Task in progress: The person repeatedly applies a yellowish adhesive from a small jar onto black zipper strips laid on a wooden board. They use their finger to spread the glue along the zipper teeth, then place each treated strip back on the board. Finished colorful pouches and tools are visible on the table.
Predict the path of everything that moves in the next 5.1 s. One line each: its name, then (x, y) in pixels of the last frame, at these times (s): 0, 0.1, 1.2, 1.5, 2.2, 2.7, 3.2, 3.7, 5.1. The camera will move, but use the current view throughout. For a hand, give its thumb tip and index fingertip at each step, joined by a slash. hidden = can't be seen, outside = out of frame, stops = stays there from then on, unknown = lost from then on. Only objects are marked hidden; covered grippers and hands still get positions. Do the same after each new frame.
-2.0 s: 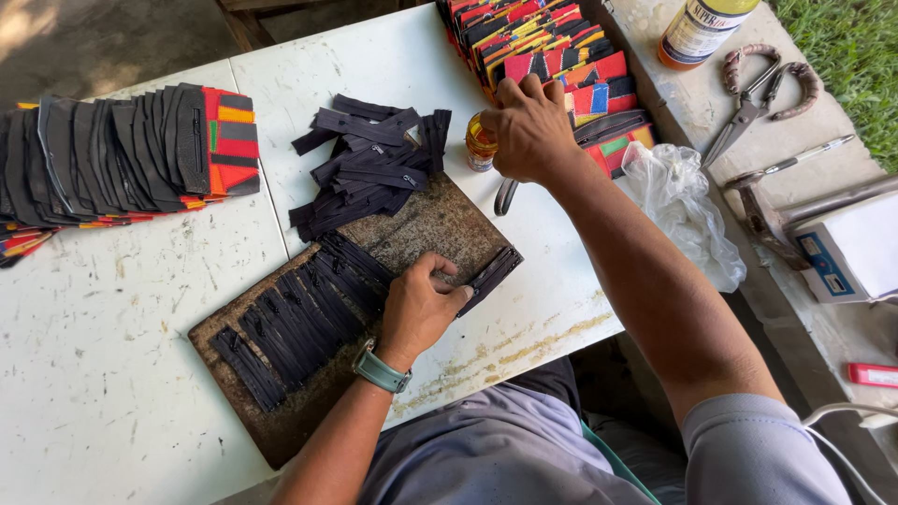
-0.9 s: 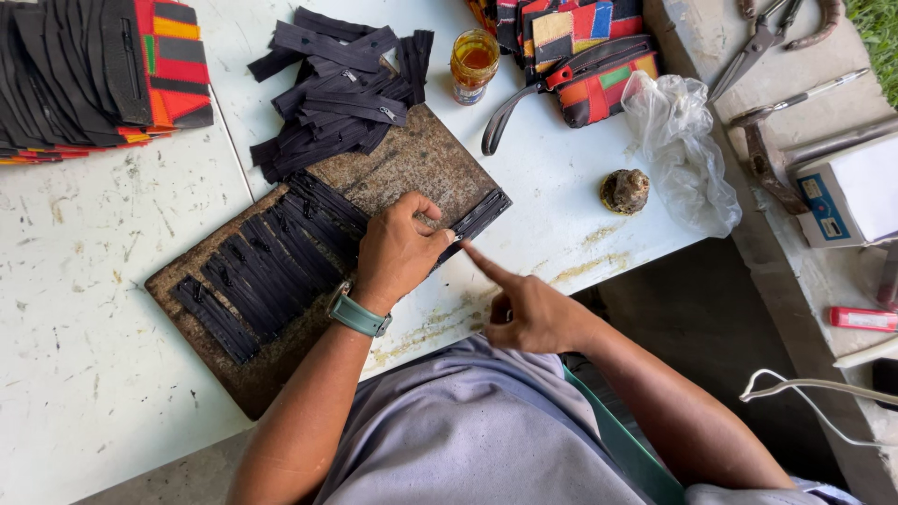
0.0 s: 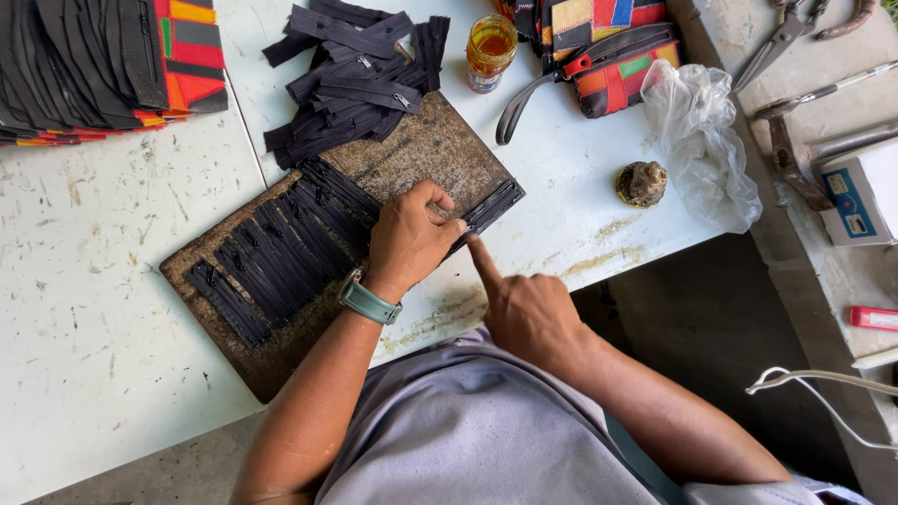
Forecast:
black zipper strip: (485, 212) (484, 214) (314, 143) (362, 180) (362, 180) (362, 180) (362, 180) (337, 173) (352, 179)
pile of black zipper strips: (354, 84) (354, 84) (354, 84) (354, 84) (355, 69) (328, 49) (320, 49) (335, 43) (335, 43)
left hand: (462, 223)/(445, 207) (461, 225)/(445, 209) (301, 149)/(280, 114) (349, 198)/(328, 171) (349, 158)/(343, 127) (335, 144)/(335, 113) (267, 120)/(270, 101) (312, 149)/(347, 143) (350, 193)/(357, 168)
right hand: (492, 308)/(472, 239) (494, 302)/(469, 244) (535, 240)/(539, 213) (530, 238)/(534, 213) (512, 225)/(524, 178) (353, 51)/(367, 19) (410, 177)/(387, 81) (394, 248)/(368, 157) (409, 239)/(389, 168)

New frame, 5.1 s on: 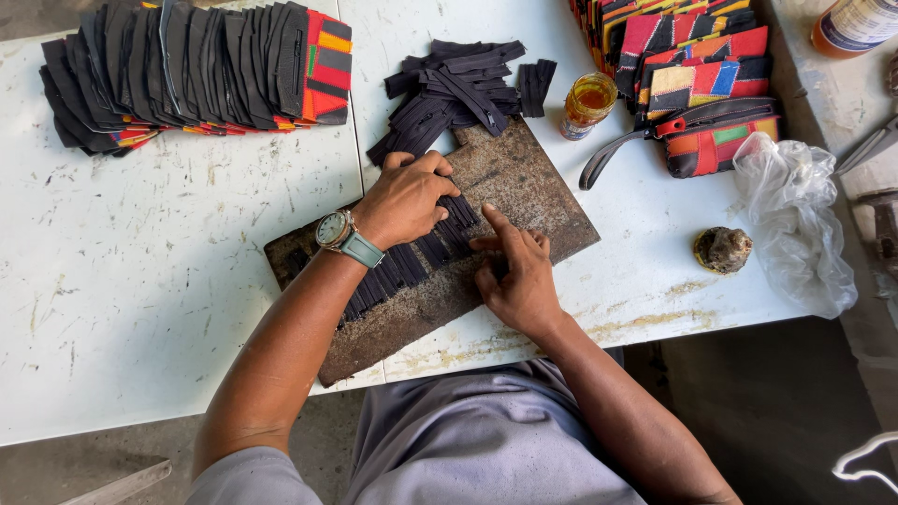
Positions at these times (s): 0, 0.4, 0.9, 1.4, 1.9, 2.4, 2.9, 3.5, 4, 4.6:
black zipper strip: (455, 208) (463, 208) (474, 179) stops
black zipper strip: hidden hidden (481, 105) (499, 96) (569, 236) (575, 231) (580, 237) stops
left hand: (443, 220)/(454, 199) (451, 206)/(459, 194) (462, 114)/(472, 119) (505, 122)/(494, 104) (566, 241)/(565, 233) (572, 232)/(575, 224) (573, 249)/(584, 223) (559, 258)/(585, 238) stops
right hand: (492, 269)/(487, 203) (503, 272)/(509, 211) (640, 118)/(603, 95) (649, 119)/(607, 99) (701, 181)/(685, 137) (671, 252)/(664, 207) (652, 252)/(646, 204) (642, 263)/(619, 220) (637, 263)/(611, 223) (623, 293)/(614, 229)

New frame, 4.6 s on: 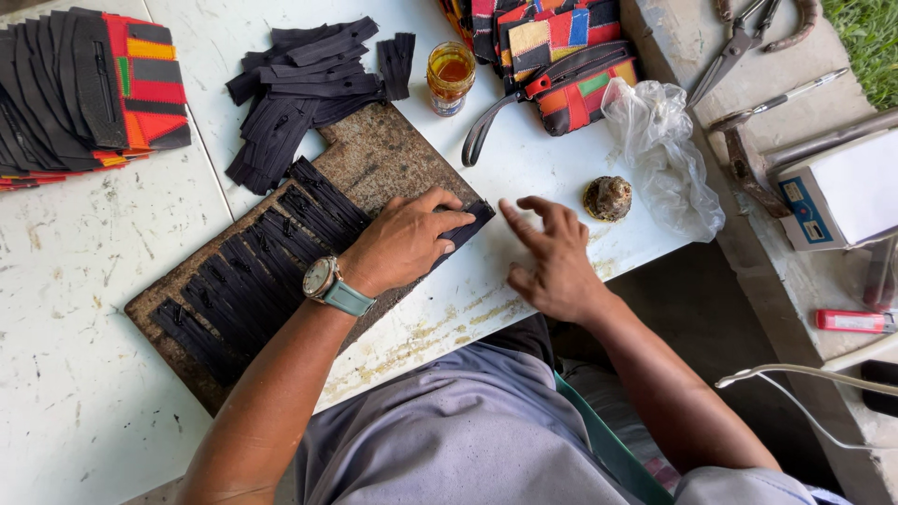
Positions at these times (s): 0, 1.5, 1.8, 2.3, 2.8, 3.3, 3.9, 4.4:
right hand: (518, 274)/(496, 212) (539, 291)/(510, 178) (522, 303)/(499, 207) (490, 328)/(466, 240) (483, 348)/(454, 259) (492, 117)/(479, 85) (486, 75)/(471, 58) (513, 312)/(500, 210)

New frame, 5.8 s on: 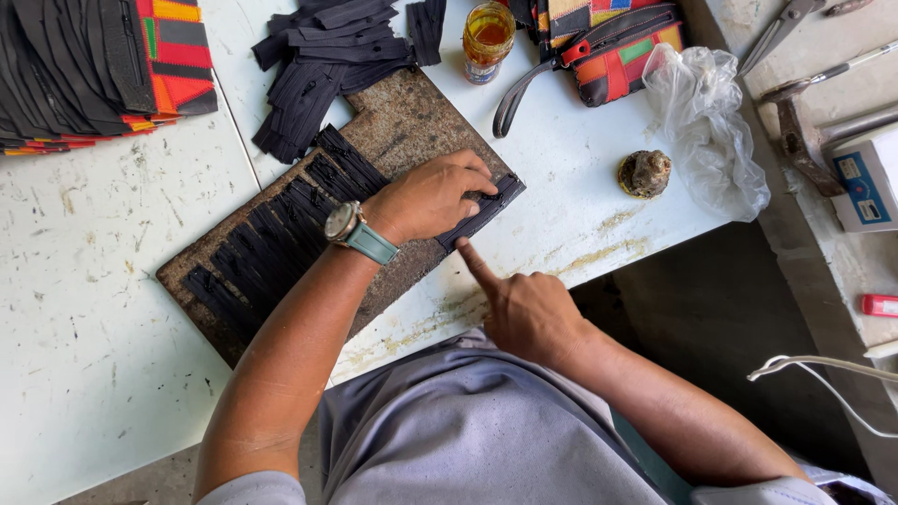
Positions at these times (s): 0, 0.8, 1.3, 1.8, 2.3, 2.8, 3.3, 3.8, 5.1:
black zipper strip: (481, 213) (482, 220) (523, 191) (504, 184) (486, 207) stops
left hand: (476, 213)/(491, 193) (495, 202)/(491, 194) (510, 200)/(511, 192) (460, 195)/(449, 178) (455, 228)/(435, 211) (454, 224)/(437, 207) (457, 222)/(441, 212) (453, 224)/(437, 215) (455, 230)/(441, 213)
right hand: (491, 317)/(467, 239) (548, 256)/(529, 187) (523, 236)/(604, 109) (549, 190)/(582, 115) (529, 181)/(551, 130) (560, 55)/(520, 17) (533, 39)/(493, 34) (572, 191)/(535, 160) (546, 60)/(500, 33)

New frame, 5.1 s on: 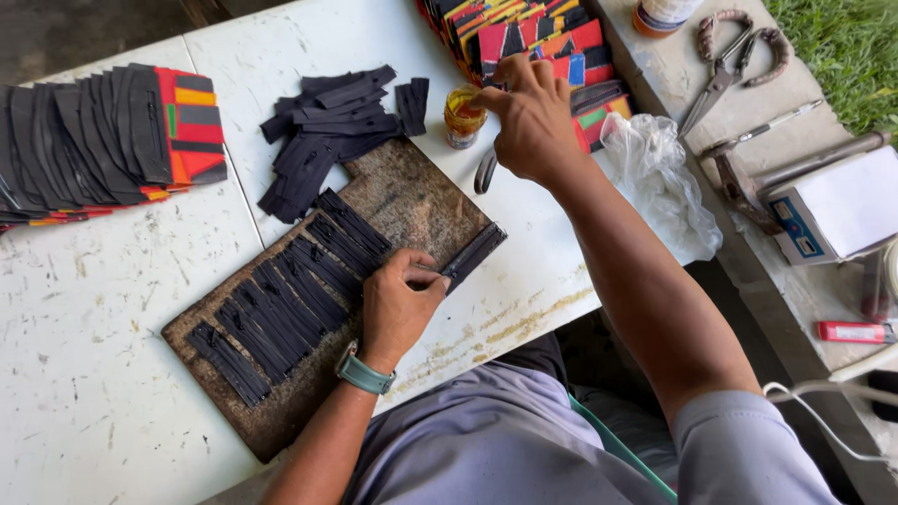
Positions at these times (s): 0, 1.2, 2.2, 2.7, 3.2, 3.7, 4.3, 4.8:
black zipper strip: (355, 223) (355, 223) (355, 223) (355, 223) (355, 223) (355, 223) (355, 223) (323, 229)
black zipper strip: (470, 257) (466, 255) (464, 258) (462, 258) (379, 221) (336, 186) (415, 283) (410, 287)
left hand: (444, 279)/(429, 264) (437, 271)/(422, 262) (435, 272)/(419, 266) (433, 275)/(418, 267) (361, 229)/(351, 203) (302, 189)/(277, 156) (405, 287)/(389, 273) (404, 291)/(393, 282)
right hand: (513, 126)/(471, 106) (518, 335)/(482, 245) (480, 343)/(449, 277) (472, 341)/(445, 299) (509, 275)/(511, 249) (508, 269)/(509, 238) (426, 198)/(407, 135) (327, 249)/(271, 152)

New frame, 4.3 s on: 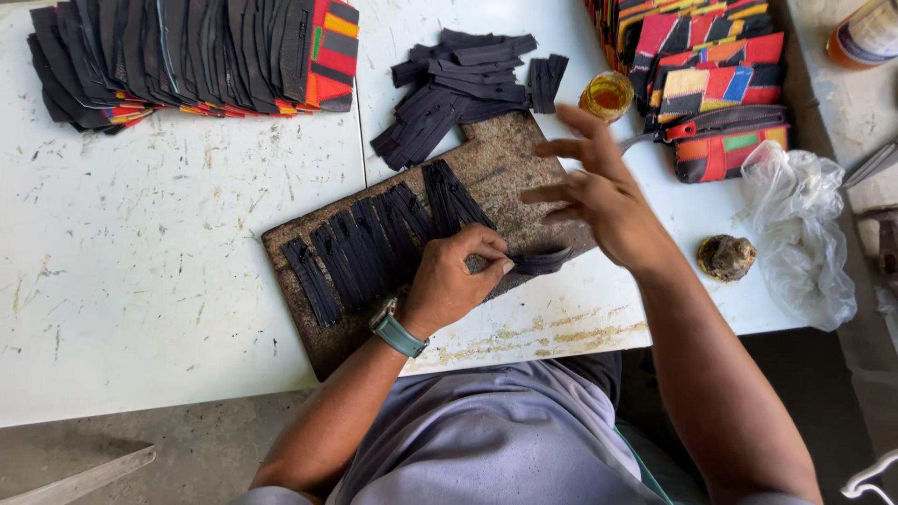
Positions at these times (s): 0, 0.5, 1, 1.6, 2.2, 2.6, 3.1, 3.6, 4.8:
black zipper strip: (462, 196) (442, 187) (445, 189) (446, 187) (465, 184) stops
black zipper strip: (522, 262) (514, 265) (529, 304) (531, 311) (458, 290) (444, 267) (441, 255) (441, 245) (421, 206)
left hand: (511, 263)/(500, 246) (508, 267)/(500, 255) (524, 316)/(522, 304) (524, 327)/(525, 317) (427, 276)/(425, 256) (416, 245)/(426, 220) (429, 233)/(436, 210) (420, 210)/(417, 194) (391, 143)/(388, 121)
right hand: (570, 180)/(564, 113) (442, 207)/(423, 102) (448, 195)/(404, 131) (449, 180)/(428, 125) (494, 316)/(485, 253) (494, 325)/(503, 232) (484, 326)/(478, 219) (485, 331)/(478, 225) (455, 274)/(455, 174)

